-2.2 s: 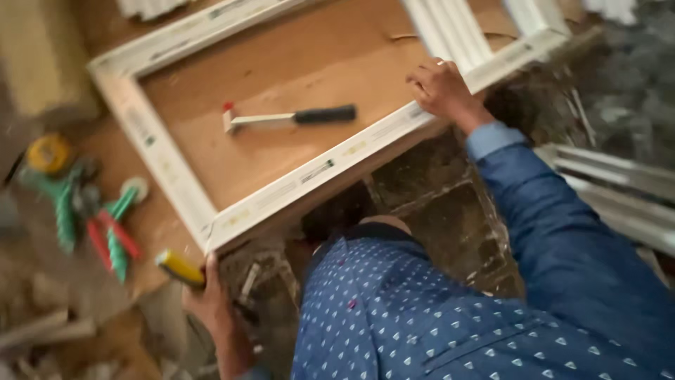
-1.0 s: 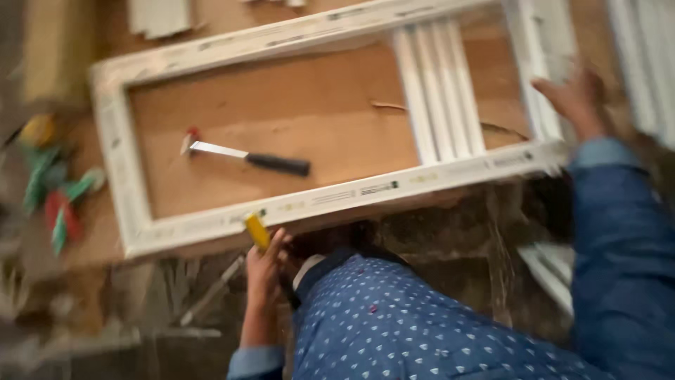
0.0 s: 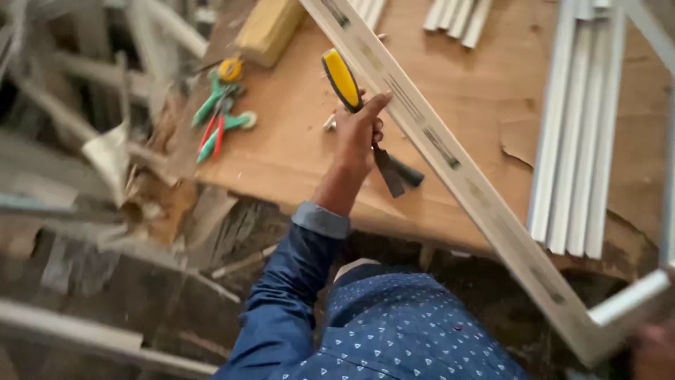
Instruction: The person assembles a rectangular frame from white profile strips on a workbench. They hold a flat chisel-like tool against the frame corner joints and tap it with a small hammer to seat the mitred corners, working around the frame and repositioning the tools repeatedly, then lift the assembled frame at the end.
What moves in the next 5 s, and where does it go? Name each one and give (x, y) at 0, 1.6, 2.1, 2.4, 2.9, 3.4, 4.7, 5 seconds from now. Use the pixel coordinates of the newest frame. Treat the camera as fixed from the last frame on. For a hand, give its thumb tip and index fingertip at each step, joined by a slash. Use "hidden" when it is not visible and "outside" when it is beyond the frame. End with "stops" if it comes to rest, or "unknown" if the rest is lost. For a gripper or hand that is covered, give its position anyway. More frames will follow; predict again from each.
small hammer with red tip and black grip: (392, 164) (392, 164) (392, 164) (375, 156) (412, 189) (403, 220) (397, 185) (394, 186)
chisel with yellow and black handle: (363, 121) hidden (307, 195) (329, 202) (329, 204) (316, 212) (347, 173) (346, 172)
right hand: (673, 279)/outside (359, 241)/(349, 248) (406, 186)/(403, 157) (404, 181)/(400, 160) (446, 212)/(430, 196) (439, 250)/(424, 221) (414, 209)/(417, 193) (413, 211)/(415, 193)

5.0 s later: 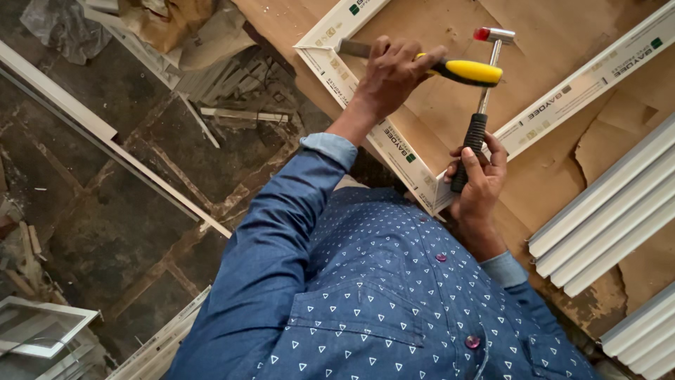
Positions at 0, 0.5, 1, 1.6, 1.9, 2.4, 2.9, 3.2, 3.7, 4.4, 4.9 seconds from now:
small hammer with red tip and black grip: (481, 109) (486, 109) (482, 103) (482, 99) (481, 99) (480, 98) (484, 95) (485, 96) (486, 91) (473, 127) (481, 128)
chisel with yellow and black handle: (421, 61) (425, 57) (421, 53) (418, 49) (419, 50) (417, 48) (416, 47) (412, 47) (409, 37) (400, 47) (403, 49)
left hand: (431, 72)/(441, 50) (435, 68)/(441, 43) (431, 62)/(425, 42) (427, 60)/(421, 41) (427, 59)/(422, 41) (426, 59)/(422, 40) (423, 57)/(421, 38) (422, 58)/(425, 35) (419, 48)/(420, 26) (413, 54)/(407, 38) (413, 56)/(407, 43)
right hand: (467, 151)/(481, 133) (471, 149)/(485, 132) (465, 140)/(480, 125) (464, 136)/(479, 122) (464, 136)/(479, 121) (462, 135)/(477, 120) (460, 130)/(469, 118) (462, 133)/(475, 119) (461, 132)/(475, 114) (464, 158)/(464, 157) (472, 159)/(470, 158)

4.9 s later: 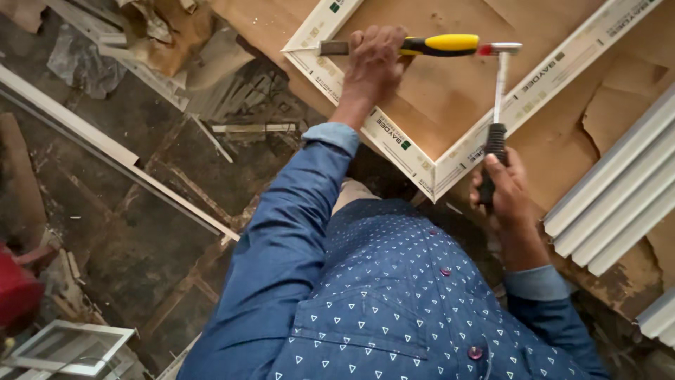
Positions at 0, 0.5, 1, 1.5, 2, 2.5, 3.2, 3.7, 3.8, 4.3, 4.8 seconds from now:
small hammer with red tip and black grip: (497, 120) (557, 121) (502, 119) (512, 123) (563, 125) (493, 122) (486, 119) (493, 118) (548, 111) (530, 114) (484, 105)
chisel with yellow and black handle: (400, 46) (405, 47) (408, 48) (405, 48) (403, 46) (395, 46) (394, 44) (388, 44) (388, 43) (384, 39) (379, 38)
left hand: (412, 52)/(404, 39) (414, 54)/(408, 40) (413, 58)/(410, 39) (410, 56)/(408, 41) (408, 50)/(405, 34) (400, 50)/(398, 30) (395, 50)/(395, 31) (389, 48)/(390, 28) (391, 46)/(388, 31) (387, 42)/(386, 25) (383, 41)/(383, 29)
right hand: (491, 155)/(488, 154) (516, 152)/(513, 153) (505, 154)/(504, 150) (500, 158)/(498, 158) (517, 150)/(513, 148) (488, 158)/(483, 153) (478, 157)/(488, 151) (479, 158)/(484, 152) (501, 146)/(504, 144) (483, 146)/(491, 141) (467, 145)/(472, 138)

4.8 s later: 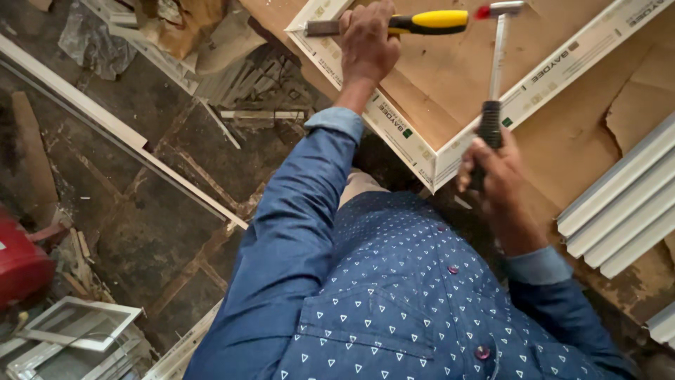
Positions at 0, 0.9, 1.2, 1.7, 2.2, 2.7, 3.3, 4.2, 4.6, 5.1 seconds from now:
small hammer with red tip and black grip: (493, 100) (541, 111) (543, 100) (473, 99) (514, 96) (514, 99) (473, 82) (465, 90) (465, 92) (461, 127)
chisel with yellow and black handle: (387, 25) (386, 24) (383, 24) (378, 23) (379, 22) (380, 21) (367, 11) (357, 38) stops
left hand: (391, 29)/(391, 16) (388, 30)/(390, 12) (386, 31)/(388, 15) (383, 28)/(385, 15) (379, 28)/(383, 6) (382, 27)/(385, 3) (391, 22)/outside (392, 59)/(390, 34) (390, 51)/(384, 25) (398, 53)/(385, 33)
right hand: (472, 142)/(478, 134) (489, 134)/(494, 132) (491, 132)/(492, 127) (468, 132)/(474, 130) (483, 133)/(482, 131) (482, 130)/(482, 129) (445, 120)/(451, 121) (439, 129)/(446, 129) (440, 130)/(446, 130) (453, 162)/(454, 161)

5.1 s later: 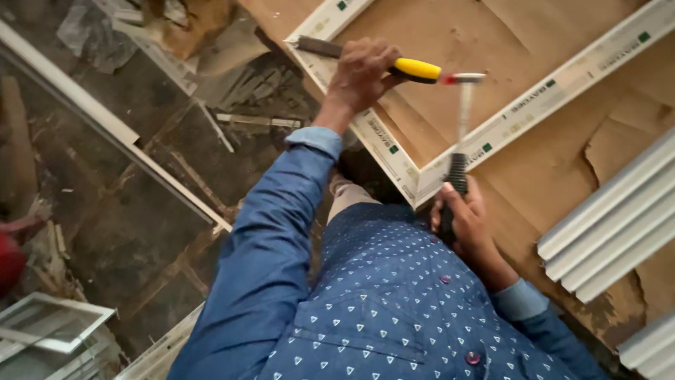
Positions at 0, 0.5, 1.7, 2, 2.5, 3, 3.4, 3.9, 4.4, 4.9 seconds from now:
small hammer with red tip and black grip: (460, 150) (478, 140) (505, 153) (473, 145) (494, 153) (444, 147) (446, 144) (473, 135) (451, 141) (453, 139)
right hand: (451, 182)/(452, 181) (458, 174)/(459, 176) (461, 177)/(460, 178) (453, 177)/(454, 178) (448, 176)/(449, 175) (436, 175)/(438, 174) (439, 173)/(440, 173) (449, 168)/(449, 168) (441, 173)/(442, 172) (440, 171)/(438, 169)

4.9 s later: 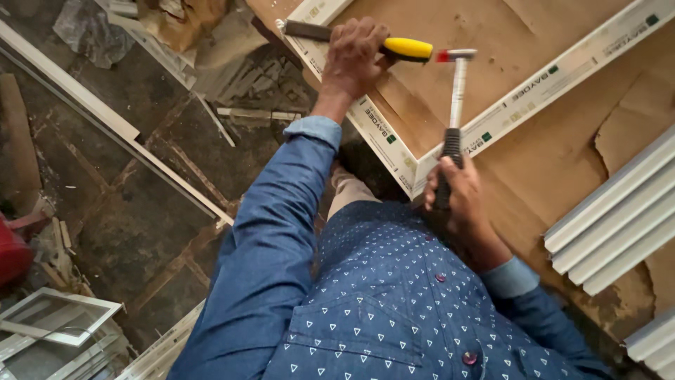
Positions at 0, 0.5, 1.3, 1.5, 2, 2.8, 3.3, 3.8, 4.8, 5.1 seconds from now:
white rectangular window frame: (548, 82) (548, 82) (548, 82) (548, 82) (548, 82) (564, 62) (512, 91) (481, 109) (639, 5) (638, 3)
small hammer with red tip and black grip: (454, 127) (486, 128) (443, 120) (477, 112) (498, 106) (531, 104) (533, 111) (516, 130) (522, 114) (524, 114)
chisel with yellow and black handle: (359, 40) (357, 39) (349, 37) (349, 36) (350, 40) (285, 36) (296, 26) (292, 26) (283, 46) (274, 43)
left hand: (393, 58)/(384, 36) (392, 59)/(383, 36) (383, 52)/(375, 37) (383, 52)/(375, 36) (385, 54)/(379, 36) (307, 33)/(289, 19) (315, 34)/(305, 33) (311, 32)/(298, 29) (297, 56)/(291, 49) (297, 51)/(298, 47)
right hand: (440, 160)/(438, 159) (453, 157)/(451, 155) (440, 153)/(440, 151) (447, 146)/(444, 148) (457, 144)/(467, 138) (476, 132)/(496, 131) (485, 131)/(500, 132) (483, 123)/(492, 124) (476, 137)/(488, 135) (479, 136)/(490, 134)

